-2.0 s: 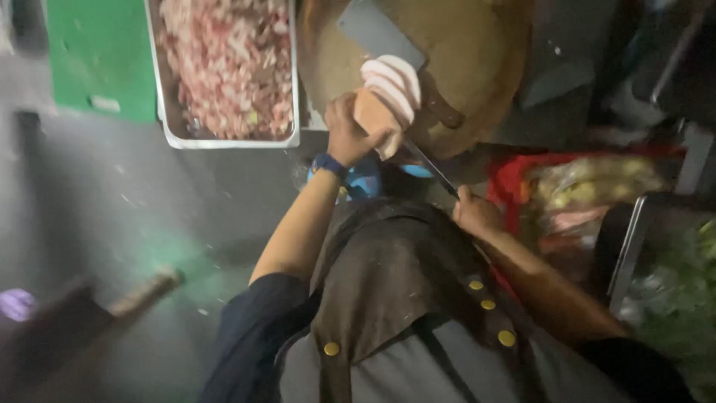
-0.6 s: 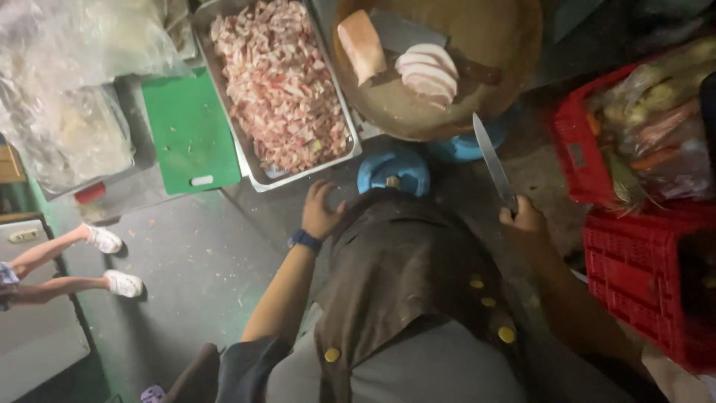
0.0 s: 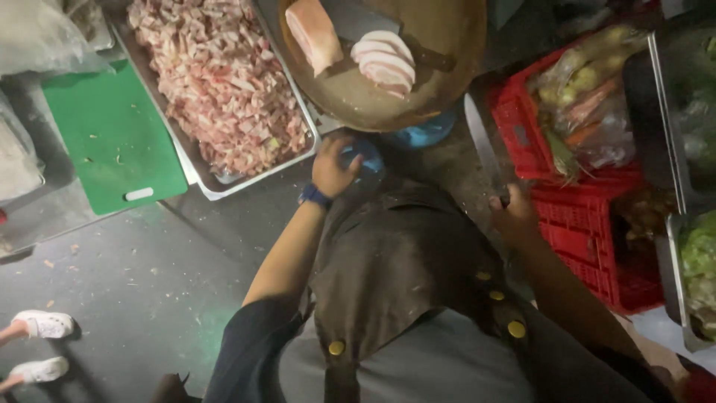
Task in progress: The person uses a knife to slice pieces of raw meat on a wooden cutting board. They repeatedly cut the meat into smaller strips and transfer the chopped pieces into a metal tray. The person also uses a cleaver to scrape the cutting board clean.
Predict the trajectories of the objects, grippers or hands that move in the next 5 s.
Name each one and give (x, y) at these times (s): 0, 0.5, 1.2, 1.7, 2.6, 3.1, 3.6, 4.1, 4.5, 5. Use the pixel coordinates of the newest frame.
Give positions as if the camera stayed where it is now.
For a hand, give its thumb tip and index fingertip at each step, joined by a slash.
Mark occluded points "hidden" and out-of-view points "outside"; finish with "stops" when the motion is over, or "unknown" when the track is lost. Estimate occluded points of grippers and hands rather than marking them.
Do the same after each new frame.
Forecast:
long kitchen knife: (486, 151) (459, 71) (416, 42) (403, 65) (394, 71) (403, 72) (422, 88) (377, 73) (386, 77) (433, 93)
block of pork belly with skin: (314, 35) (312, 6) (321, 12) (321, 12) (321, 12) hidden hidden hidden hidden hidden
stack of pork belly slices: (386, 73) (386, 73) (388, 73) (363, 90) (385, 87) (387, 85) (393, 92) (393, 88) (394, 94) (394, 86)
left hand: (360, 158)/(351, 142) (331, 21)/outside (399, 82)/(371, 42) (354, 96)/(352, 88) (400, 94)/(375, 65) (385, 92)/(380, 63) (389, 93)/(382, 70) (392, 83)/(382, 66) (398, 93)/(381, 70) (385, 87)/(380, 65)
right hand: (494, 200)/(501, 192) (482, 104)/(484, 100) (449, 73)/(452, 62) (438, 82)/(435, 71) (437, 103)/(435, 96) (449, 98)/(447, 92) (469, 113)/(469, 108) (429, 101)/(422, 93) (435, 105)/(431, 100) (479, 123)/(481, 113)

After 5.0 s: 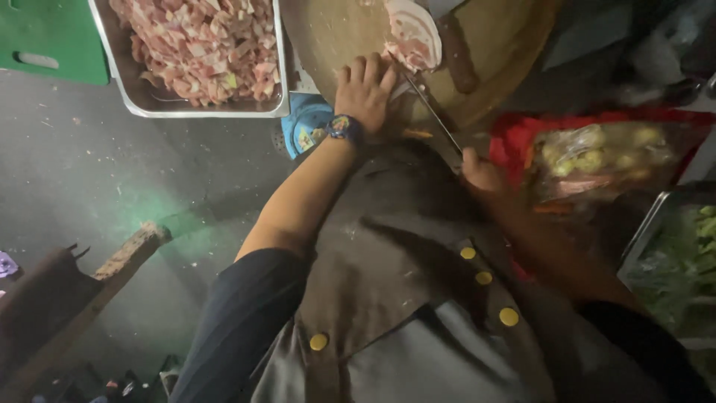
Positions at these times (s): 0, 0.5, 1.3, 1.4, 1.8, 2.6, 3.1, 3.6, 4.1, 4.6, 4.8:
long kitchen knife: (435, 115) (394, 70) (392, 67) (399, 79) (403, 81) (416, 102) (397, 79) (412, 108) (416, 116) (407, 62) (418, 54)
stack of pork belly slices: (398, 86) (391, 94) (392, 96) (393, 96) (393, 93) (392, 94) (387, 97) (386, 96) (385, 94) (383, 91) (380, 75)
handful of cut pork strips: hidden hidden (413, 87) (413, 87) (413, 87) (413, 87) (413, 87) (413, 87) (413, 87) (399, 79) (401, 75)
left hand: (384, 90)/(391, 61) (385, 90)/(388, 69) (392, 92)/(387, 68) (385, 93)/(386, 70) (396, 101)/(387, 74) (399, 103)/(386, 65) (391, 101)/(384, 74) (392, 99)/(384, 73) (390, 100)/(379, 69) (389, 102)/(377, 68) (391, 95)/(379, 63)
right hand: (460, 175)/(468, 164) (427, 131)/(428, 118) (419, 130)/(422, 114) (433, 140)/(432, 135) (431, 139)/(433, 127) (447, 154)/(449, 154) (422, 142)/(423, 128) (435, 167)/(438, 159) (436, 169)/(440, 165) (436, 127)/(438, 115) (429, 118)/(434, 110)

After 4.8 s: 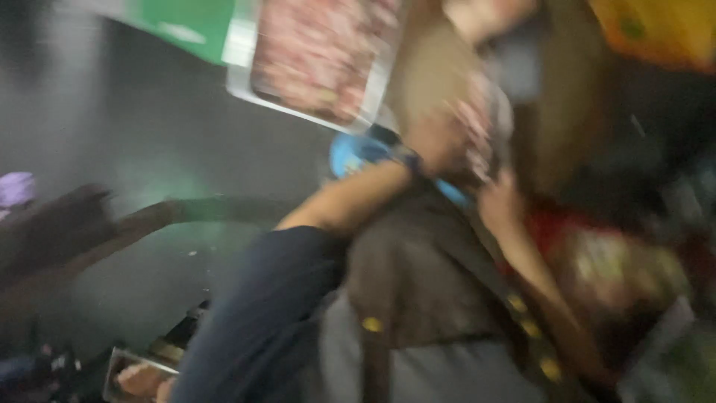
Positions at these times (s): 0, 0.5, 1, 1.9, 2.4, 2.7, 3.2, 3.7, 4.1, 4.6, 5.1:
long kitchen knife: (499, 132) (486, 178) (472, 170) (464, 169) (464, 163) (463, 150) (469, 172) (458, 119) (460, 127) (459, 164) (471, 157)
stack of pork belly slices: (461, 137) (467, 151) (455, 150) (454, 148) (455, 148) (453, 150) stops
left hand: (463, 155)/(464, 128) (465, 151)/(470, 139) (443, 143)/(455, 132) (441, 145)/(462, 125) (435, 150)/(462, 126) (441, 143)/(457, 130) (447, 158)/(461, 126) (457, 164)/(455, 132) (440, 144)/(455, 127) (448, 160)/(452, 133) (448, 160)/(455, 127)
right hand: (490, 185)/(495, 181) (477, 198)/(483, 190) (477, 228)/(485, 224) (464, 219)/(474, 214) (466, 213)/(473, 211) (468, 209)/(472, 199) (473, 227)/(480, 223) (459, 178)/(463, 161) (460, 189)/(468, 172) (460, 216)/(464, 209) (478, 218)/(482, 209)

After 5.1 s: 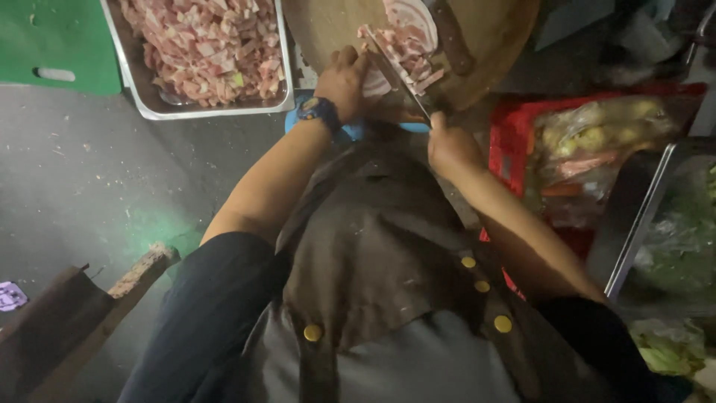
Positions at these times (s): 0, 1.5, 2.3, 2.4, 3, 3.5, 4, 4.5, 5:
long kitchen knife: (403, 81) (399, 101) (347, 42) (375, 70) (393, 105) (391, 105) (361, 67) (367, 79) (391, 104)
stack of pork belly slices: (376, 83) (371, 90) (364, 88) (367, 83) (362, 84) (359, 86) (357, 82) stops
left hand: (381, 95)/(371, 57) (379, 94)/(362, 53) (345, 81)/(356, 63) (363, 91)/(359, 64) (368, 99)/(356, 61) (363, 96)/(355, 71) (363, 94)/(353, 66) (364, 89)/(352, 67) (358, 94)/(350, 70)
right hand: (437, 140)/(438, 129) (423, 148)/(430, 143) (382, 72)/(382, 109) (408, 123)/(410, 115) (416, 155)/(425, 149) (420, 152)/(425, 152) (399, 118)/(398, 116) (403, 128)/(402, 125) (415, 151)/(425, 145)

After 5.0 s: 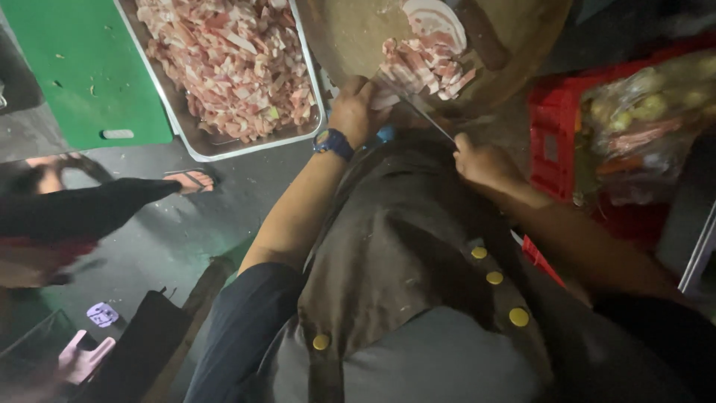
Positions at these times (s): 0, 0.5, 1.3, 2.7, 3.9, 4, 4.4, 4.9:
long kitchen knife: (423, 114) (363, 64) (426, 115) (357, 67) (420, 112) (418, 119) (391, 104) (404, 106)
left hand: (388, 109)/(378, 87) (385, 103)/(374, 85) (382, 104)/(374, 82) (375, 103)/(373, 87) (378, 116)/(372, 105) (378, 113)/(375, 105) (378, 106)/(377, 100) (365, 86)/(364, 78)
right hand: (454, 158)/(464, 150) (408, 110)/(408, 104) (460, 157)/(468, 148) (410, 117)/(403, 107) (461, 156)/(465, 148) (462, 158)/(465, 150) (439, 137)/(439, 129) (441, 136)/(443, 136)

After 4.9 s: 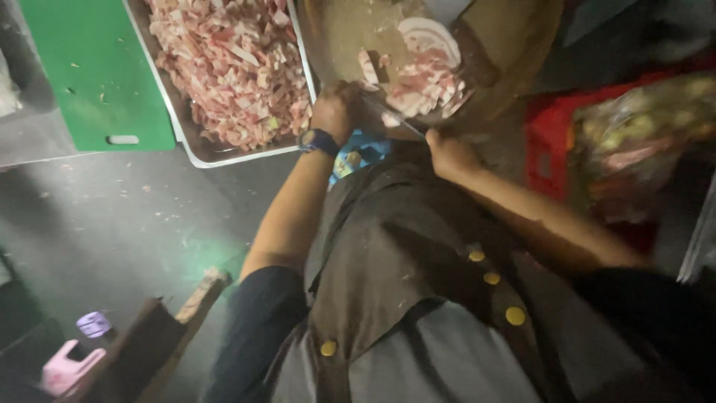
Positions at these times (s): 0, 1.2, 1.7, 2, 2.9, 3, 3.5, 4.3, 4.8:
long kitchen knife: (398, 116) hidden (472, 128) (451, 124) (435, 128) (438, 124) (329, 50) (457, 185) (459, 120)
handful of cut pork strips: (425, 88) (426, 92) (442, 91) (431, 94) (407, 79) (407, 78) (243, 2) outside (204, 21)
left hand: (361, 97)/(360, 90) (391, 106)/(384, 63) (459, 137)/(424, 64) (436, 137)/(428, 60) (421, 94)/(407, 57) (422, 91)/(395, 40) (268, 15)/outside outside (408, 90)/(410, 53)
right hand: (433, 146)/(435, 146) (459, 180)/(465, 184) (465, 185)/(477, 180) (444, 178)/(451, 168) (452, 172)/(457, 157) (458, 169)/(462, 153) (383, 113)/(377, 90) (448, 244)/(449, 241) (465, 166)/(466, 158)

